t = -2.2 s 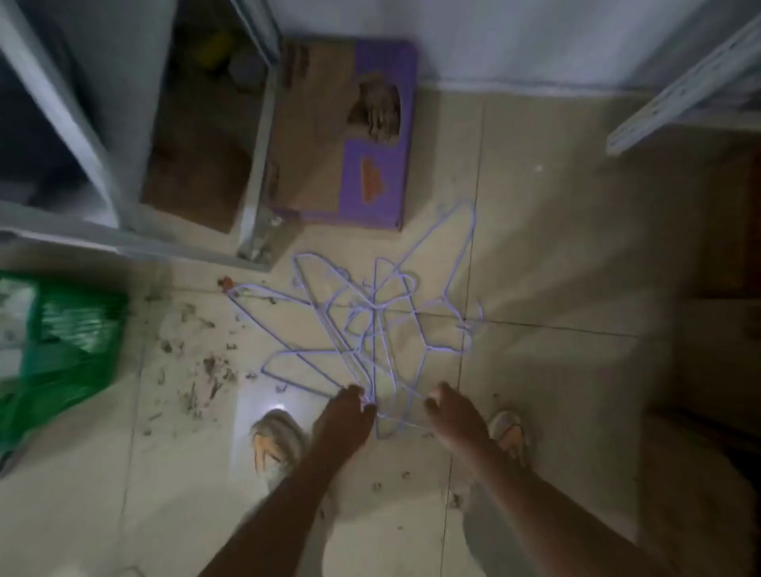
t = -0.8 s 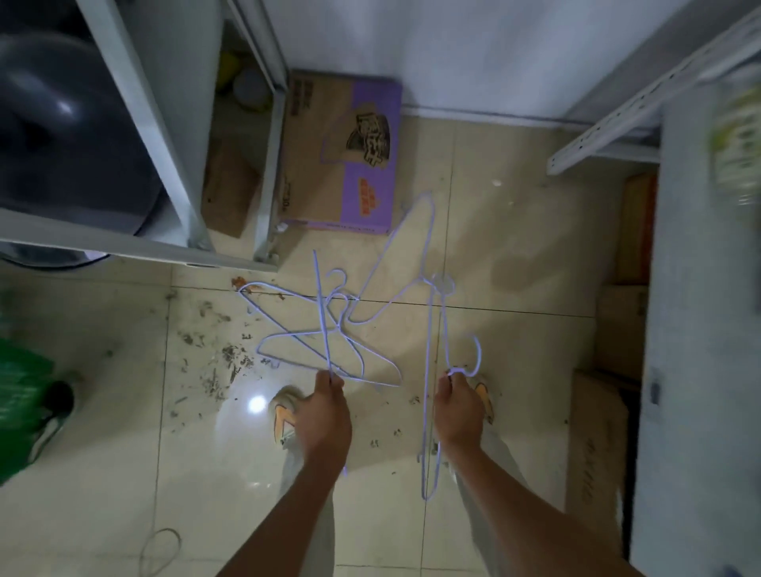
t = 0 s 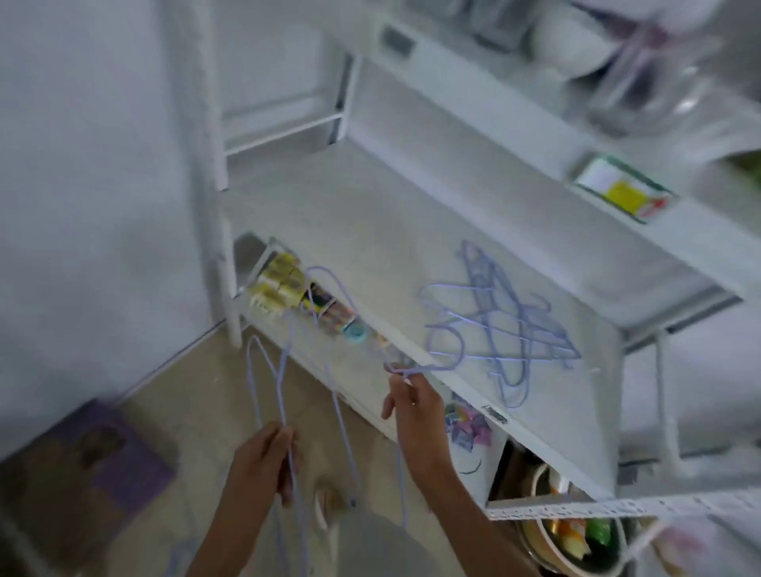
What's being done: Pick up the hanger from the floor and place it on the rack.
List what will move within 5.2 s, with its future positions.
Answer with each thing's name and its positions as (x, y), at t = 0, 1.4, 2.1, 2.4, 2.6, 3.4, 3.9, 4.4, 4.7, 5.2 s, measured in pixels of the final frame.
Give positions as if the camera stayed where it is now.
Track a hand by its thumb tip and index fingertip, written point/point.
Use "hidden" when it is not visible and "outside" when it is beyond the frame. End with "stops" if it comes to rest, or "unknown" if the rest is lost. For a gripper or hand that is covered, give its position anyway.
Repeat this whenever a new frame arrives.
light purple hanger: (276, 440) (487, 329) hidden hidden hidden hidden hidden hidden hidden hidden
light purple hanger: (357, 381) (561, 337) hidden hidden hidden hidden hidden hidden hidden hidden
light purple hanger: outside outside outside outside outside outside outside (219, 569) (265, 462) (433, 285)
light purple hanger: outside outside outside outside outside outside (198, 576) (311, 462) (393, 454) (545, 392)
left hand: (287, 432)/(297, 452) (407, 342)/(397, 324) outside outside outside outside outside (199, 541)/(216, 532) (269, 451)/(284, 467) (467, 326)/(470, 340)
right hand: (397, 376)/(384, 369) (475, 342)/(485, 320) (273, 542)/(270, 527) (240, 546)/(241, 533) (236, 548)/(235, 541) (202, 571)/(210, 561) (209, 562)/(210, 566) (318, 479)/(321, 510) (422, 456)/(416, 490) (569, 398)/(563, 416)

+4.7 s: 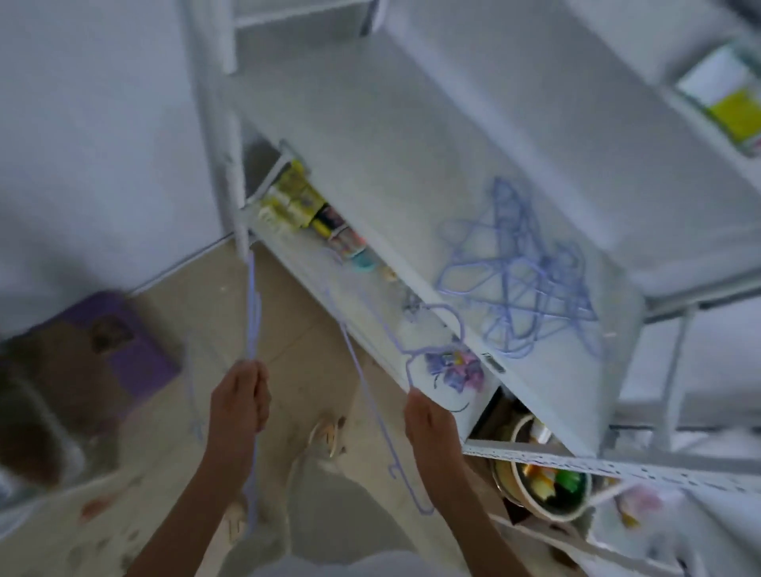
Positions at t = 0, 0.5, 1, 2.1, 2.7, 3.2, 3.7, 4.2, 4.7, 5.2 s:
light purple hanger: (252, 375) (474, 216) (496, 247) hidden hidden hidden hidden hidden hidden hidden
light purple hanger: (380, 387) (549, 350) (577, 338) hidden hidden hidden hidden hidden hidden hidden
light purple hanger: (200, 387) (200, 387) (200, 387) (200, 387) (200, 387) (201, 381) (188, 357) (189, 279) (445, 241) (537, 261)
left hand: (255, 365)/(267, 383) (483, 267)/(483, 284) (523, 274)/(517, 274) (239, 494)/(209, 495) (196, 412)/(187, 420) (190, 399)/(189, 406) (173, 376)/(183, 387) (165, 291)/(172, 317) (365, 225)/(366, 230) (430, 213)/(429, 213)
right hand: (411, 393)/(399, 424) (577, 359)/(566, 376) (597, 331)/(599, 337) (319, 386)/(307, 367) (252, 350)/(252, 355) (245, 363)/(251, 364) (245, 326)/(240, 340) (307, 267)/(303, 310) (548, 334)/(516, 353) (546, 310)/(536, 305)

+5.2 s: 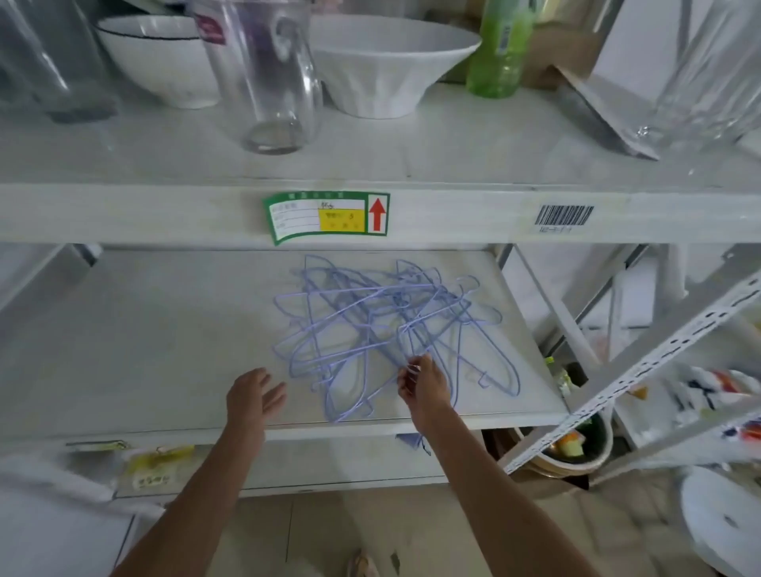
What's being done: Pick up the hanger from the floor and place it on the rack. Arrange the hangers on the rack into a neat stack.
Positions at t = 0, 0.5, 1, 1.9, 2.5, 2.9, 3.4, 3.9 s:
light purple hanger: (375, 339) (370, 341) (366, 341) (394, 348) (294, 336) (209, 377) hidden hidden
bunch of light purple hangers: hidden hidden hidden hidden hidden hidden (270, 383) (229, 412)
left hand: (265, 373)/(266, 372) (283, 410)/(289, 401) (356, 461)/(364, 460) (380, 323)/(380, 328) (289, 362)/(297, 374) (218, 347)/(234, 375) (278, 389)/(284, 397) (252, 353)/(257, 346)
right hand: (423, 357)/(411, 364) (403, 377)/(413, 364) (468, 511)/(473, 491) (513, 404)/(497, 399) (391, 344)/(402, 344) (387, 324)/(398, 327) (314, 368)/(294, 381) (218, 457)/(217, 475)

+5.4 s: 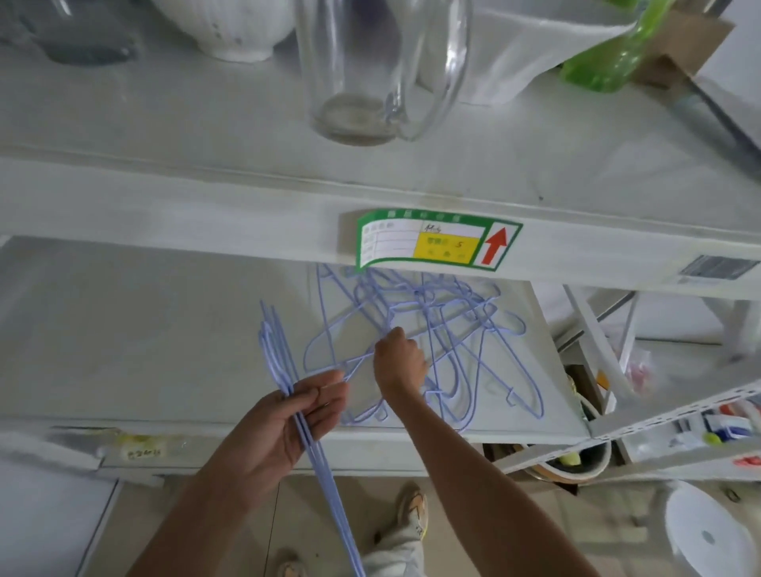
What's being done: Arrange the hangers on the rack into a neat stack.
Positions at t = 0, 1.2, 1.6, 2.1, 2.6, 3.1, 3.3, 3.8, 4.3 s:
bunch of light purple hangers: (307, 434) (252, 474) (269, 445) (282, 433) (299, 431) (298, 431) (273, 425) (164, 436) (176, 457)
light purple hanger: (351, 339) (328, 367) (319, 374) (327, 360) (327, 360) (327, 360) (327, 360) (327, 360) (333, 356)
left hand: (316, 394)/(341, 378) (263, 427)/(289, 415) (301, 399)/(322, 397) (327, 385)/(350, 390) (328, 380)/(356, 389) (330, 381)/(359, 393) (309, 380)/(338, 392) (206, 411)/(239, 424) (201, 424)/(237, 435)
right hand: (387, 343)/(390, 342) (357, 376)/(344, 383) (362, 401)/(349, 396) (442, 382)/(449, 383) (446, 347)/(452, 358) (436, 318)/(445, 334) (404, 327)/(411, 341) (298, 355)/(304, 336) (364, 352)/(374, 353)

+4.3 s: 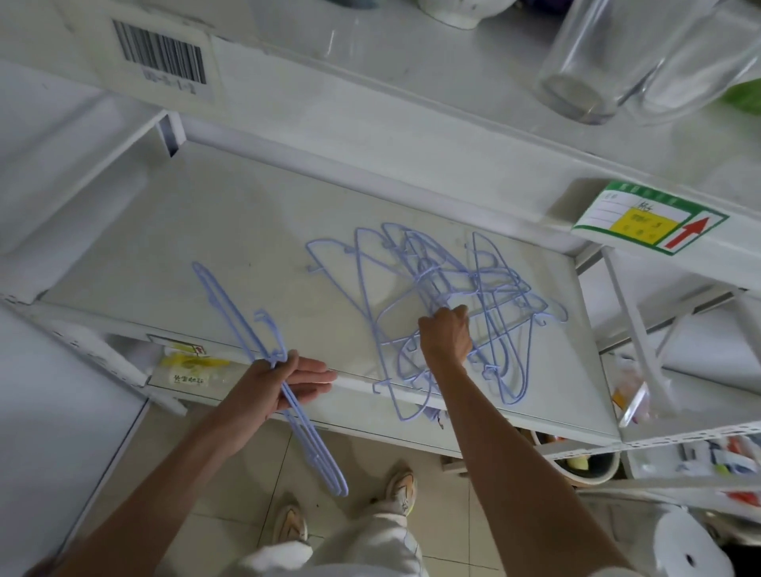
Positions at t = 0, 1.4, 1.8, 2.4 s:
bunch of light purple hangers: (274, 378) (336, 381) (344, 413) (325, 387)
light purple hanger: (392, 321) (360, 385) (354, 411) (363, 373)
left hand: (298, 354)/(323, 370) (350, 340)/(372, 337) (361, 361)/(382, 349) (345, 343)/(366, 348)
right hand: (433, 322)/(439, 325) (381, 364)/(351, 357) (362, 364)/(328, 385) (383, 381)/(371, 380)

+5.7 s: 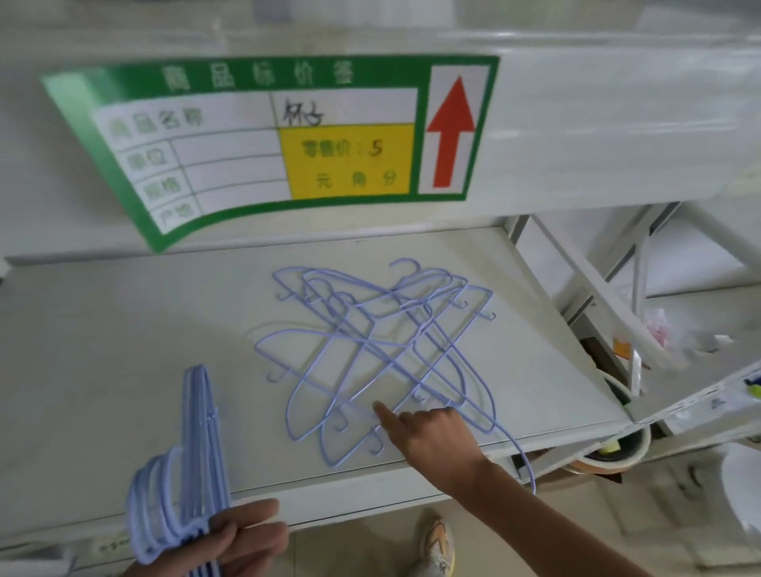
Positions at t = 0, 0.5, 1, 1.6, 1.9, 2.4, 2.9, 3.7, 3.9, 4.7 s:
bunch of light purple hangers: hidden hidden (206, 503) outside outside (149, 565) (224, 555) (249, 567) (241, 565) (279, 523)
light purple hanger: (398, 387) (395, 360) (392, 336) outside hidden hidden hidden hidden hidden hidden
light purple hanger: (398, 363) (398, 363) (398, 363) (398, 363) (398, 363) (398, 363) (398, 363) (404, 367) (417, 373) (428, 406)
light purple hanger: (363, 343) (363, 343) (363, 343) (363, 343) (363, 343) (363, 343) (363, 343) (381, 334) (402, 364) (398, 377)

